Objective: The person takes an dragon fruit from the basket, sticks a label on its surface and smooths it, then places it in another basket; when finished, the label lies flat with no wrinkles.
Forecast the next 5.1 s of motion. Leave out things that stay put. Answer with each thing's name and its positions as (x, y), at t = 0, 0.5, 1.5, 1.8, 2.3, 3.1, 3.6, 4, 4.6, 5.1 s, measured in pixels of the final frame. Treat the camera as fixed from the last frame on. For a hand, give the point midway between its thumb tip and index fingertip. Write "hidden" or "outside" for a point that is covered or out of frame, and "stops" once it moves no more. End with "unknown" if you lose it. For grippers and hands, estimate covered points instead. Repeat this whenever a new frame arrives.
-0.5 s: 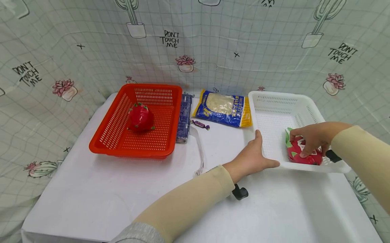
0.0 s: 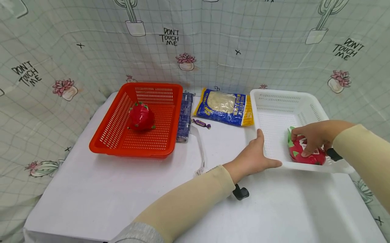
red dragon fruit with green tips: (141, 117) (141, 117) (141, 117) (141, 117) (141, 117) (141, 117) (141, 117) (141, 117) (142, 127) (143, 135)
left hand: (270, 144) (271, 143) (198, 143) (141, 125) (114, 132) (110, 134) stops

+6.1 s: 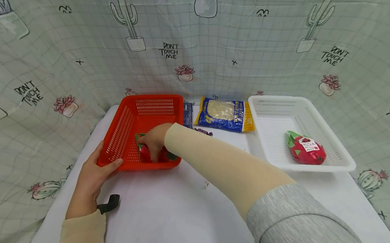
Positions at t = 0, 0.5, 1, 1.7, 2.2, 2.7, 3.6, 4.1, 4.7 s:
red dragon fruit with green tips: (150, 150) (151, 152) (152, 150) (161, 141) (186, 137) (225, 146) (235, 153) (235, 156) (238, 154)
right hand: (148, 154) (150, 154) (152, 154) (160, 146) (185, 143) (220, 152) (229, 156) (229, 156) (233, 153)

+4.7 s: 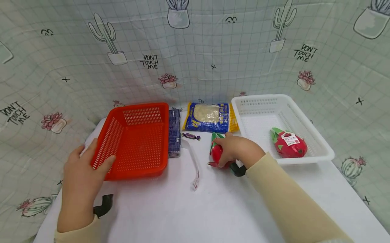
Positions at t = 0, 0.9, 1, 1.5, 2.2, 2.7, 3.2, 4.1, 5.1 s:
red dragon fruit with green tips: (219, 153) (228, 150) stops
white label backing strip: (195, 163) (205, 155) (209, 141) (216, 131) (217, 131) (213, 130) (201, 139) (195, 144) (191, 146)
white and red fruit label sticker: hidden (200, 150) (204, 142) (209, 135) (213, 138) (211, 138) (219, 128) (226, 125) (227, 124)
right hand: (218, 153) (219, 133) (223, 128) (213, 128) (212, 129) (214, 130) (225, 122) (233, 118) (235, 118)

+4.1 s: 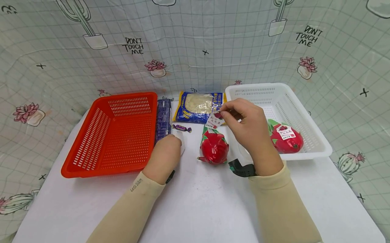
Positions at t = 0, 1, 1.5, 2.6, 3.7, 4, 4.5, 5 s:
white and red fruit label sticker: (215, 120) (216, 119) (218, 127) (215, 146) stops
left hand: (178, 147) (199, 150) (215, 145) (217, 147) stops
right hand: (223, 112) (225, 112) (220, 117) (213, 144) (216, 142) (215, 142) (212, 142) (216, 139)

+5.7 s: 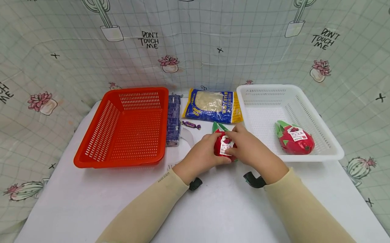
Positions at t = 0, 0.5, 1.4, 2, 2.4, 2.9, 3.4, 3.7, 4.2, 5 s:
red dragon fruit with green tips: (225, 145) (226, 146) (226, 146) (225, 145) (225, 146) (225, 146) (221, 144) (221, 143) (221, 144) (266, 123)
white and red fruit label sticker: (226, 146) (226, 146) (226, 146) (226, 145) (226, 146) (226, 146) (223, 148) (224, 141) (224, 146) (284, 125)
left hand: (228, 146) (228, 146) (228, 146) (228, 146) (227, 146) (227, 145) (205, 128) (202, 127) (203, 127) (229, 138)
right hand: (226, 143) (228, 137) (227, 136) (225, 145) (226, 144) (226, 144) (213, 144) (212, 148) (213, 147) (261, 122)

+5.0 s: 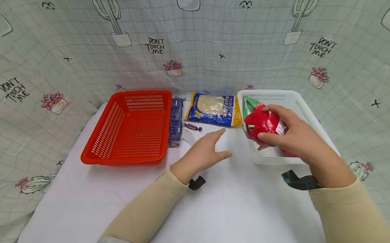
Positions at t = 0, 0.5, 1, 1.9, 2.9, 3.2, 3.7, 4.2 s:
red dragon fruit with green tips: (264, 125) (277, 122) (267, 127) (265, 134) (263, 139) stops
white and red fruit label sticker: (281, 127) (289, 116) (269, 120) (268, 131) (267, 142) (267, 145) (265, 143) (263, 141)
left hand: (229, 139) (259, 142) stops
right hand: (259, 124) (269, 119) (256, 125) (257, 133) (256, 140) stops

